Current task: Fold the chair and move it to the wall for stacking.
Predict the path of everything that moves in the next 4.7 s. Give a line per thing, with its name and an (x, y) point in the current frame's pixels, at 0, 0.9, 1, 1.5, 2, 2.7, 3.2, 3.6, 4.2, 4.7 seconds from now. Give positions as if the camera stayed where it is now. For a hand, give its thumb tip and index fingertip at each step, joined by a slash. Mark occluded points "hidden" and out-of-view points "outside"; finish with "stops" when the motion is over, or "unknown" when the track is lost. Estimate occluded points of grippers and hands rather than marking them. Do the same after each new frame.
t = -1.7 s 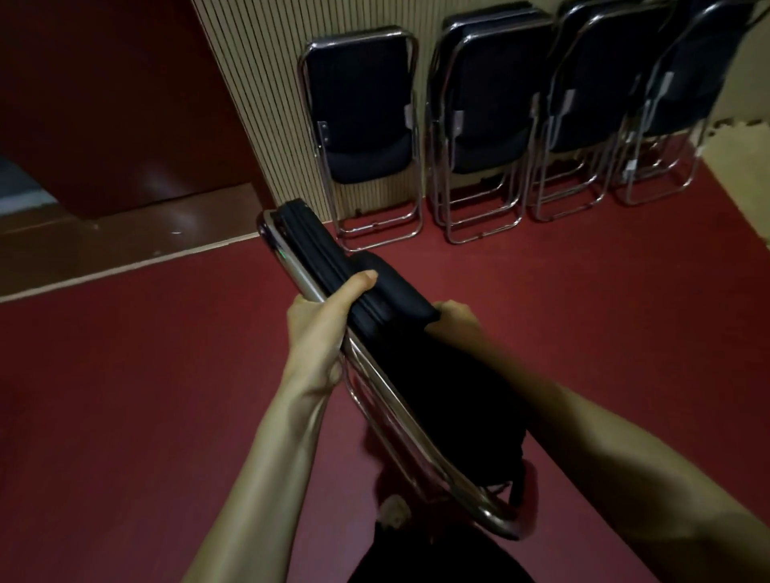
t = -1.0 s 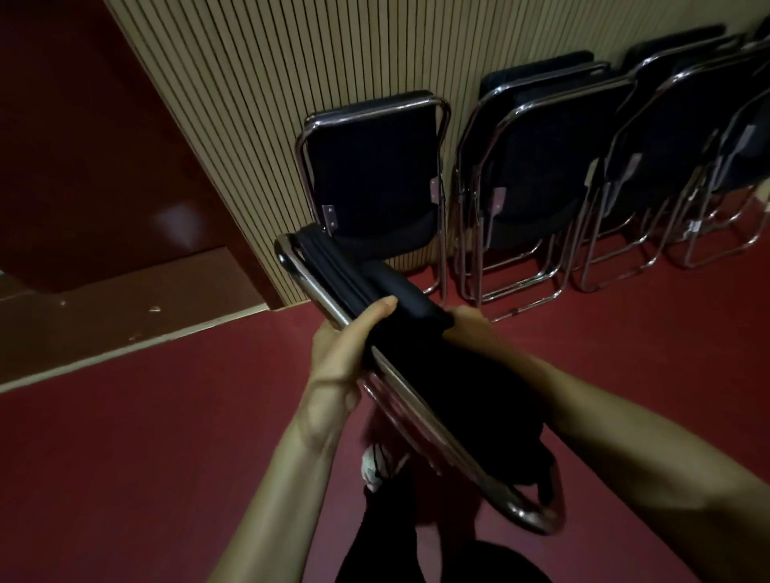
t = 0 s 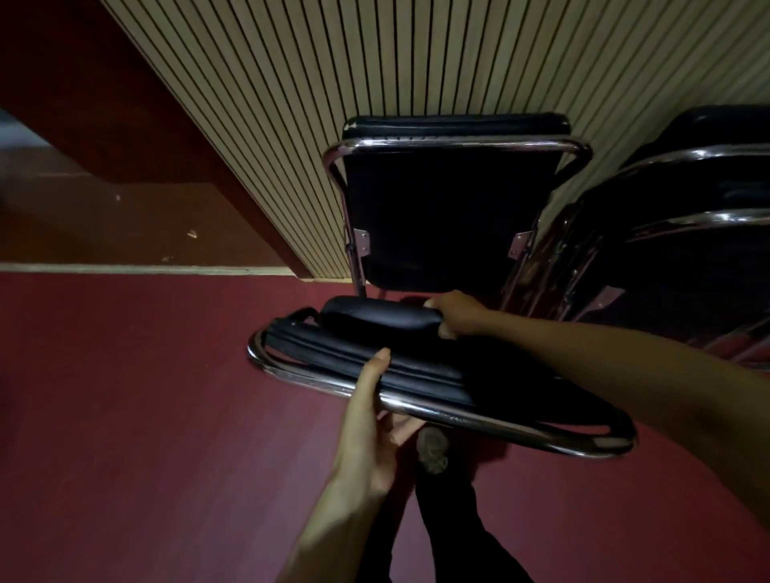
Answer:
black folding chair with chrome frame: (439, 373) (470, 309) (469, 304) (471, 270) (473, 243) (467, 244) (458, 257) (439, 398) hidden hidden
left hand: (395, 352)/(413, 352) (449, 284)/(453, 285) (447, 279)/(451, 280) (446, 254)/(455, 260) (439, 180)/(441, 196) (434, 174)/(437, 197) (398, 210)/(397, 225) (90, 530)/(82, 500) unknown
right hand: (447, 328)/(433, 326) (465, 286)/(447, 271) (463, 283)/(445, 266) (483, 231)/(477, 225) (541, 192)/(548, 182) (536, 182)/(553, 169) (514, 202)/(537, 162) (168, 475)/(163, 402) unknown

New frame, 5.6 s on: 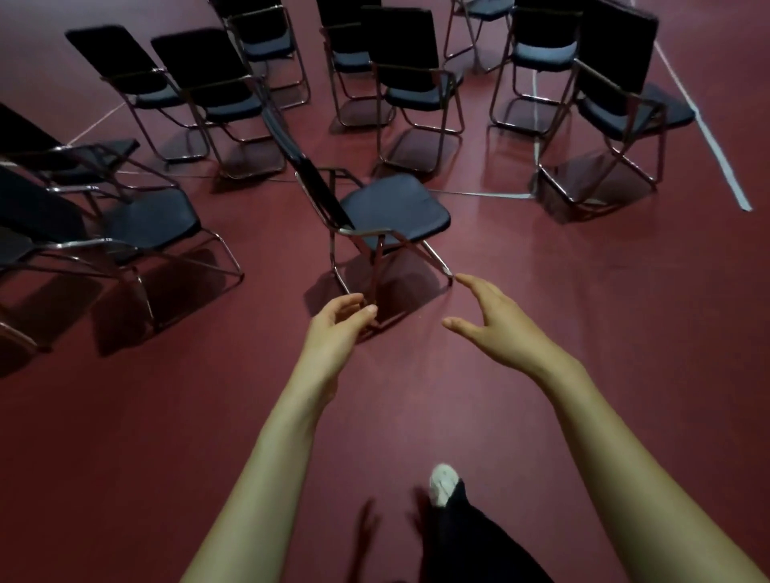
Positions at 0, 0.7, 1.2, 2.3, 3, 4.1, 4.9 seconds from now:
black folding chair with chrome frame: (367, 216) (367, 216) (367, 216) (387, 226) (388, 241) (344, 214) (324, 198)
left hand: (374, 308)/(368, 293) (335, 108)/(337, 107) (321, 98)/(322, 101) (416, 189)/(420, 190) (418, 211)/(429, 202) (387, 176)/(394, 173) (362, 148)/(358, 157)
right hand: (443, 318)/(456, 270) (368, 127)/(379, 112) (351, 120)/(364, 114) (425, 202)/(440, 206) (416, 211)/(444, 215) (381, 179)/(408, 185) (341, 157)/(365, 169)

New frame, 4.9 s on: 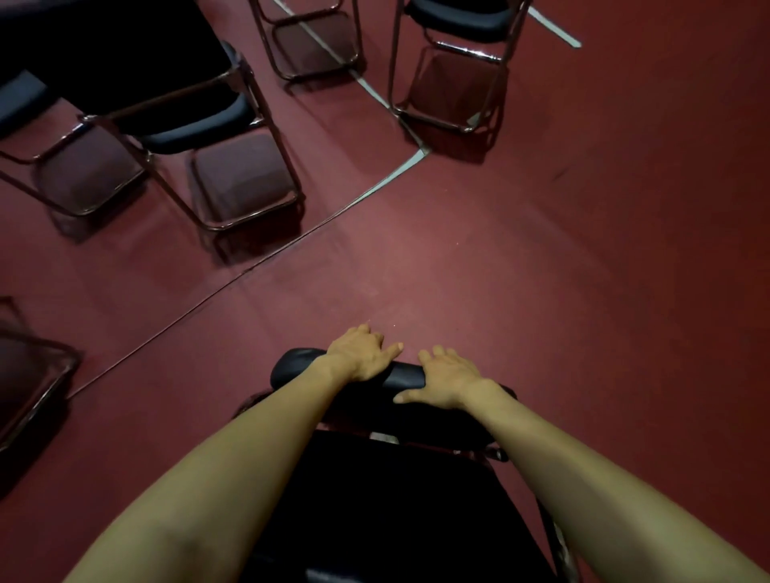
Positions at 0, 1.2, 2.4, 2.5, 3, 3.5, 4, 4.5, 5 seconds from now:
black folding chair with chrome frame: (397, 457) (399, 500) outside outside outside outside hidden hidden hidden
left hand: (397, 340)/(373, 345) (277, 486)/(245, 476) outside outside outside unknown
right hand: (396, 396)/(422, 360) (395, 423)/(414, 384) (378, 534)/(375, 492) (388, 534)/(383, 502) outside outside unknown

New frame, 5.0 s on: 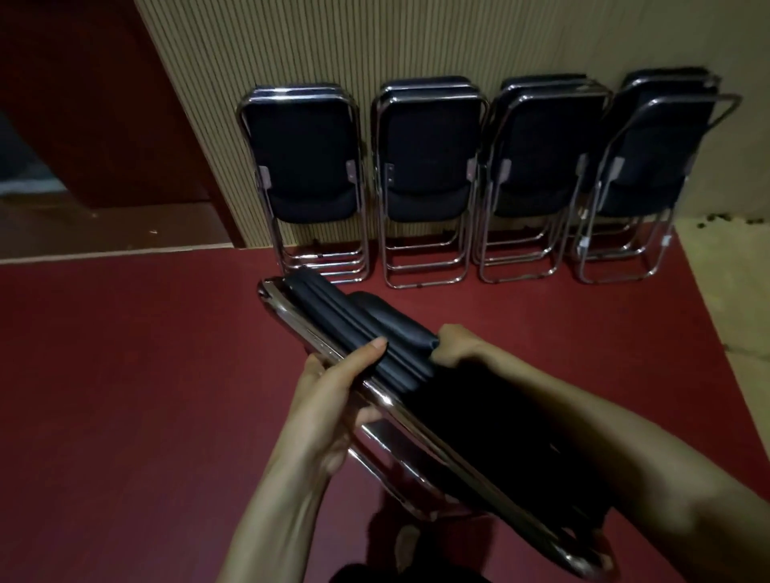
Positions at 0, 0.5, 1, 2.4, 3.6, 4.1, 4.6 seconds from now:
black folding chair with chrome frame: (439, 415) (341, 233) (303, 189) (302, 159) (294, 137) (296, 134) (291, 120)
left hand: (387, 343)/(378, 341) (282, 171)/(288, 185) (248, 156)/(267, 158) (272, 131)/(274, 143) (279, 111)/(282, 115) (278, 113)/(281, 113) (255, 106)/(257, 111)
right hand: (428, 362)/(439, 353) (340, 224)/(351, 217) (305, 188)/(309, 186) (294, 163)/(295, 156) (316, 128)/(321, 110) (317, 127)/(316, 102) (282, 104)/(282, 97)

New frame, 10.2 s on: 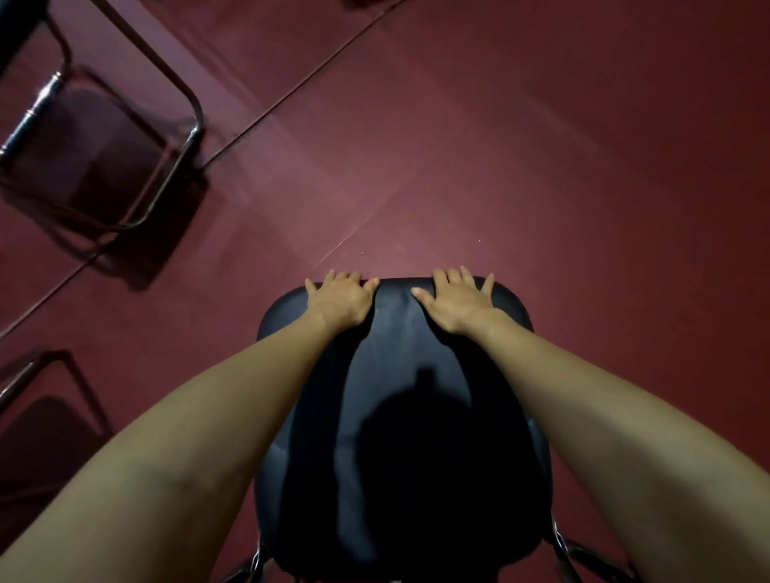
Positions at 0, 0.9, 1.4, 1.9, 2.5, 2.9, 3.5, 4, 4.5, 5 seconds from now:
black folding chair with chrome frame: (403, 439) (402, 508) outside outside outside outside outside outside outside outside
left hand: (372, 279)/(360, 285) (355, 339)/(325, 348) (351, 564)/(301, 523) outside unknown
right hand: (414, 286)/(437, 273) (429, 361)/(464, 337) outside/(520, 526) outside outside outside outside outside outside outside

